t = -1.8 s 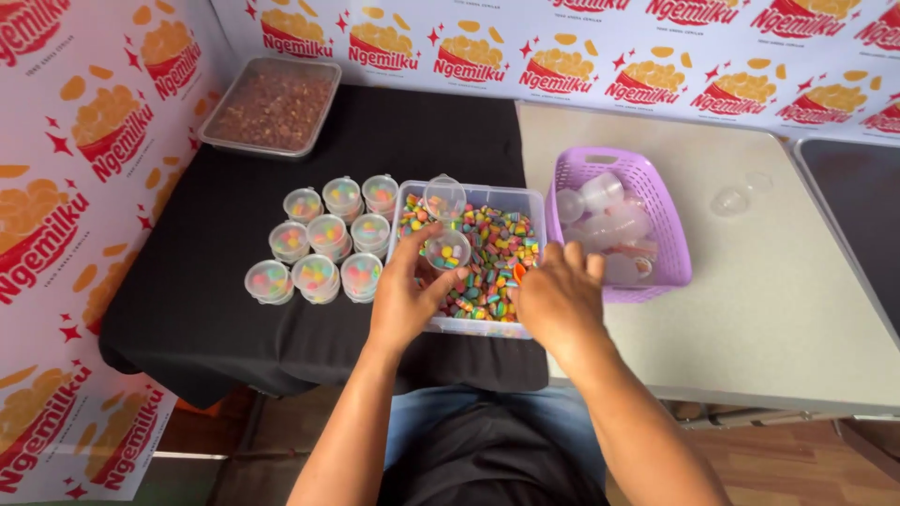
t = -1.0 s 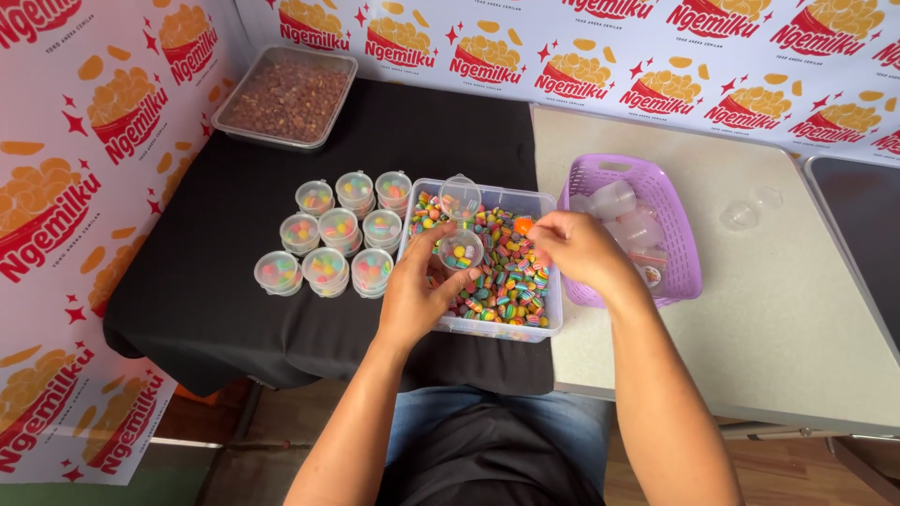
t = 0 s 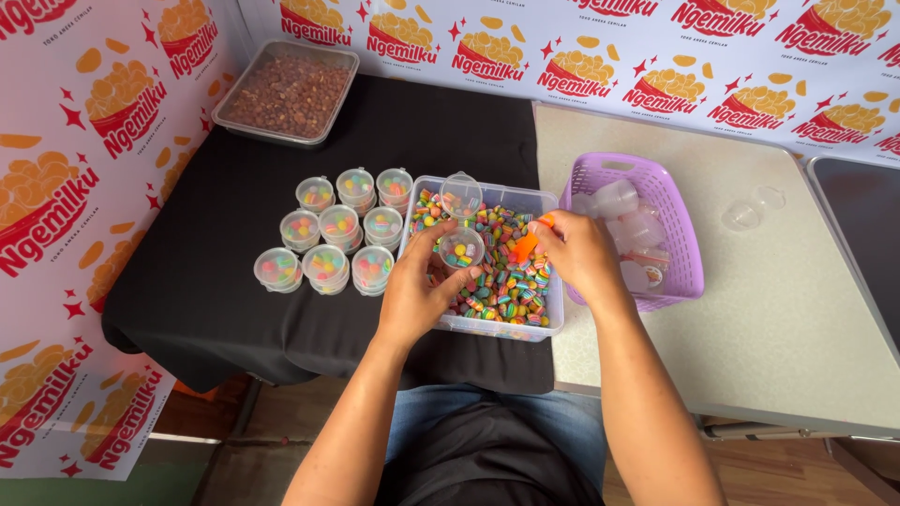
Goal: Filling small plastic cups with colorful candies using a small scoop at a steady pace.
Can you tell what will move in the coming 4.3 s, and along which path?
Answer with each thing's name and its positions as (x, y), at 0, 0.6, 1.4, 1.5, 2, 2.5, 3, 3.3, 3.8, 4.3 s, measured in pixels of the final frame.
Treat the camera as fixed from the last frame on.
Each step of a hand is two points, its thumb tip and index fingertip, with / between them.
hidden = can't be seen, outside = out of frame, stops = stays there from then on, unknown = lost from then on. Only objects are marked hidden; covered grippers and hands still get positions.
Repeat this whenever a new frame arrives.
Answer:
orange plastic scoop: (529, 243) (524, 245) (505, 252) (504, 257) (505, 252) (513, 248) (512, 245) (496, 251) (490, 256) (486, 257)
right hand: (536, 227)/(533, 232) (543, 230)/(538, 233) (520, 241)/(515, 244) (521, 241)/(515, 245) (528, 240)/(516, 241) (541, 239)/(529, 236) (542, 240)/(528, 235) (524, 246)/(510, 240) (517, 256)/(506, 246) (515, 261)/(502, 250)

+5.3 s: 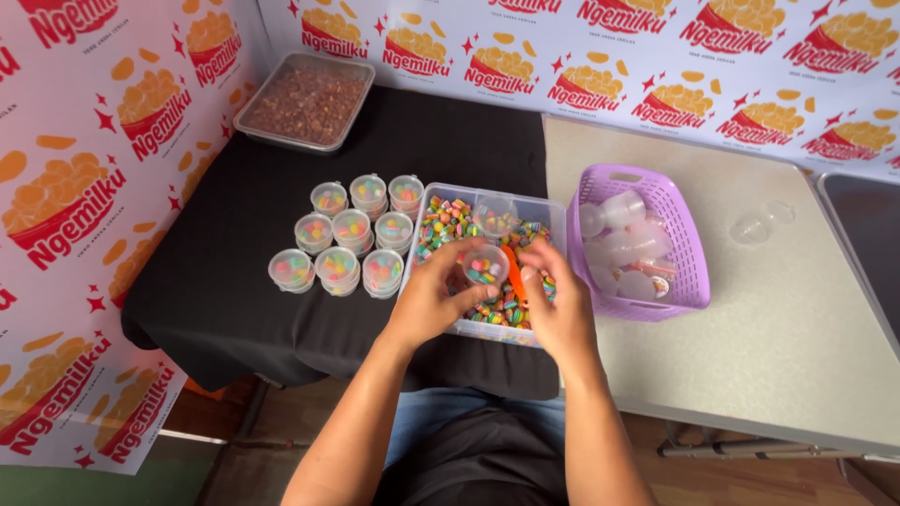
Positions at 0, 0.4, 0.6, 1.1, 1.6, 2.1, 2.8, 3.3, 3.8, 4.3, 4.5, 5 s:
small clear lidded plastic cup: (485, 266) (495, 266) (494, 267) (509, 279) (511, 283) (512, 291) (516, 294) (509, 293) (510, 286) (513, 295) (513, 306) (519, 297)
left hand: (496, 294)/(484, 241) (506, 292)/(481, 234) (505, 290)/(485, 242) (506, 295)/(507, 262) (507, 297)/(507, 263) (507, 303)/(509, 274) (513, 305)/(519, 272) (510, 306)/(509, 271) (515, 318)/(490, 245) (509, 310)/(512, 279) (508, 314)/(516, 290) (513, 314)/(509, 276)
right hand: (527, 272)/(535, 241) (520, 292)/(519, 249) (501, 286)/(507, 260) (517, 290)/(527, 263) (517, 294)/(530, 268) (510, 300)/(524, 278) (516, 300)/(530, 281) (517, 300)/(528, 273) (517, 295)/(530, 273) (517, 304)/(533, 276) (514, 311)/(527, 291) (519, 305)/(545, 270)

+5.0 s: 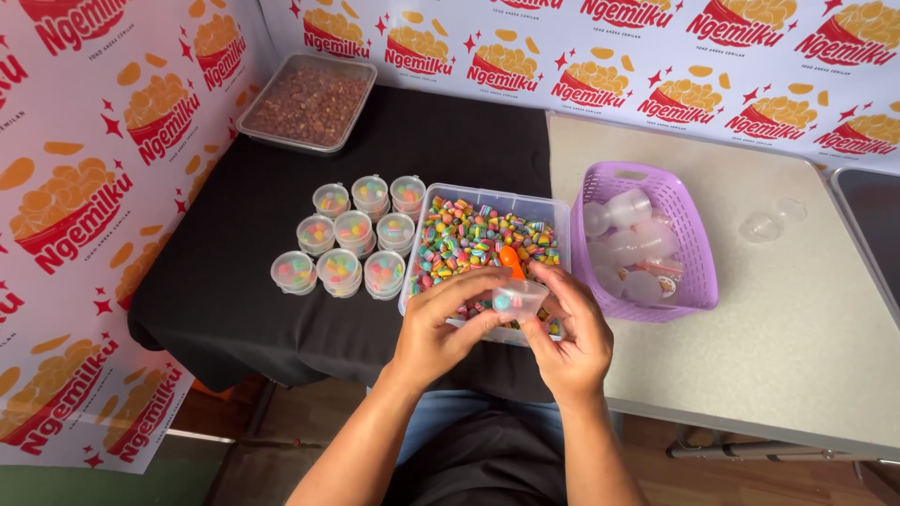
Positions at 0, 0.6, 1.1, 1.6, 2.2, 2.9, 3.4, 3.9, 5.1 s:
small clear lidded plastic cup: (517, 299) (507, 310) (492, 285) (319, 173) (325, 188) stops
left hand: (512, 317)/(508, 278) (506, 317)/(513, 292) (500, 307)/(488, 274) (325, 187)/(318, 170) (327, 205)/(322, 189) unknown
right hand: (518, 307)/(544, 272) (515, 316)/(530, 297) (500, 306)/(524, 272) (507, 297)/(527, 256) (515, 294)/(529, 258) (576, 289)/(581, 267) (637, 235)/(626, 223) (614, 278)/(615, 273) (574, 232)/(570, 229)

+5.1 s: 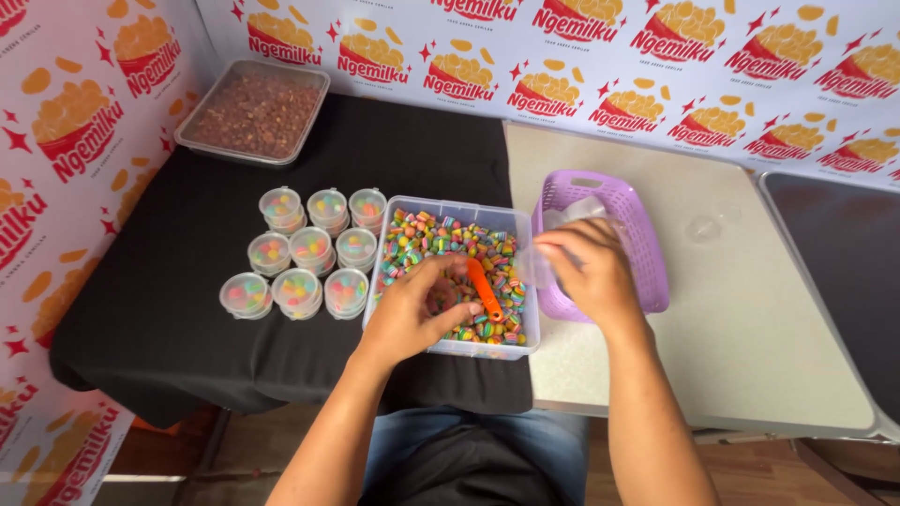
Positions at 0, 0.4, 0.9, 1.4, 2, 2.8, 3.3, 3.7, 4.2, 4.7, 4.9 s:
orange plastic scoop: (484, 288) (484, 288) (479, 276) (501, 269) (497, 252) (493, 261) (493, 274) (500, 272) (495, 264) (485, 276) (482, 277)
small clear lidded plastic cup: (534, 266) (467, 279) (435, 250) (430, 250) (426, 240) (425, 248) (427, 251) (435, 254) (441, 265) (448, 272) (449, 272)
left hand: (475, 311)/(467, 262) (474, 309)/(458, 243) (453, 274)/(426, 224) (449, 272)/(413, 218) (445, 262)/(409, 215) (444, 269)/(415, 221) (444, 272)/(416, 225) (454, 277)/(422, 228) (459, 292)/(437, 242) (464, 303)/(454, 242) (461, 304)/(454, 248)
right hand: (540, 245)/(535, 242) (465, 255)/(460, 254) (488, 297)/(498, 293) (513, 270)/(511, 262) (497, 255)/(495, 242) (505, 259)/(500, 254) (512, 271)/(501, 268) (526, 267)/(511, 263) (527, 274)/(515, 258) (512, 281)/(499, 267) (507, 282)/(494, 271)

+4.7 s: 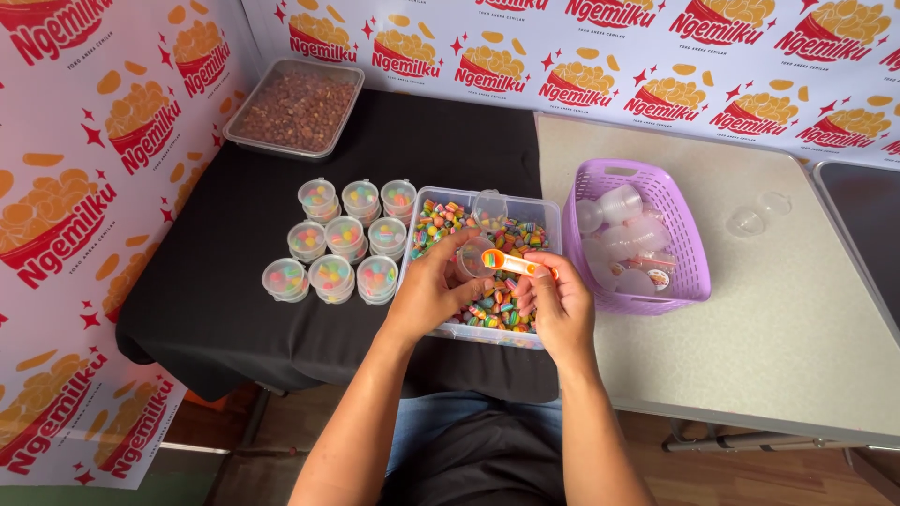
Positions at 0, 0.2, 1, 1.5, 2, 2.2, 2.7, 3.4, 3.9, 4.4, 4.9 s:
orange plastic scoop: (513, 264) (511, 265) (505, 269) (558, 268) (561, 273) (553, 270) (549, 277) (550, 292) (554, 280) (524, 269) (515, 275)
left hand: (493, 290)/(483, 229) (489, 290)/(483, 235) (489, 287)/(479, 236) (488, 285)/(474, 228) (475, 274)/(451, 227) (477, 280)/(456, 232) (476, 281)/(455, 233) (476, 281)/(456, 233) (487, 293)/(469, 241) (500, 295)/(486, 245) (493, 299)/(476, 247)
right hand: (541, 269)/(528, 256) (536, 270)/(523, 259) (531, 275)/(512, 266) (571, 276)/(578, 262) (570, 275)/(567, 267) (562, 278)/(557, 267) (561, 281)/(552, 270) (565, 291)/(555, 281) (575, 282)/(567, 270) (543, 272)/(537, 260) (532, 278)/(526, 266)

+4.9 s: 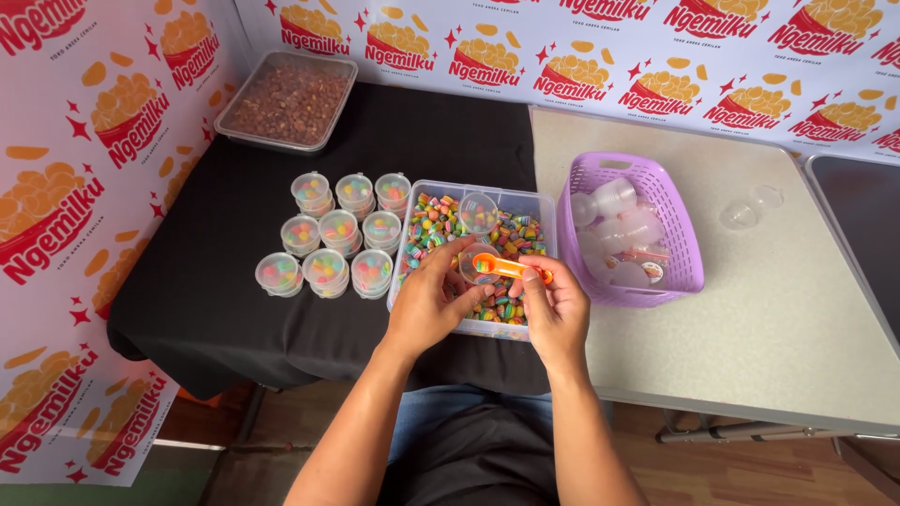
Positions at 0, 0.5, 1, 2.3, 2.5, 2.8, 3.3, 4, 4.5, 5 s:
orange plastic scoop: (510, 268) (502, 271) (497, 273) (577, 257) (573, 261) (549, 284) (539, 305) (537, 307) (543, 292) (538, 271)
small clear lidded plastic cup: (480, 264) (481, 266) (480, 267) (472, 259) (468, 255) (464, 251) (463, 252) (464, 252) (468, 257) (478, 267)
left hand: (489, 292)/(471, 240) (491, 293)/(473, 239) (490, 292)/(474, 240) (481, 287)/(461, 238) (481, 283)/(460, 235) (480, 282)/(456, 231) (479, 282)/(455, 231) (479, 281)/(454, 229) (478, 285)/(458, 236) (491, 294)/(475, 242)
right hand: (528, 271)/(522, 259) (520, 277)/(512, 264) (512, 281)/(503, 271) (586, 271)/(593, 251) (582, 274)/(587, 253) (559, 287)/(554, 274) (551, 302)/(542, 294) (552, 303)/(539, 296) (566, 288)/(553, 279) (564, 271)/(555, 259)

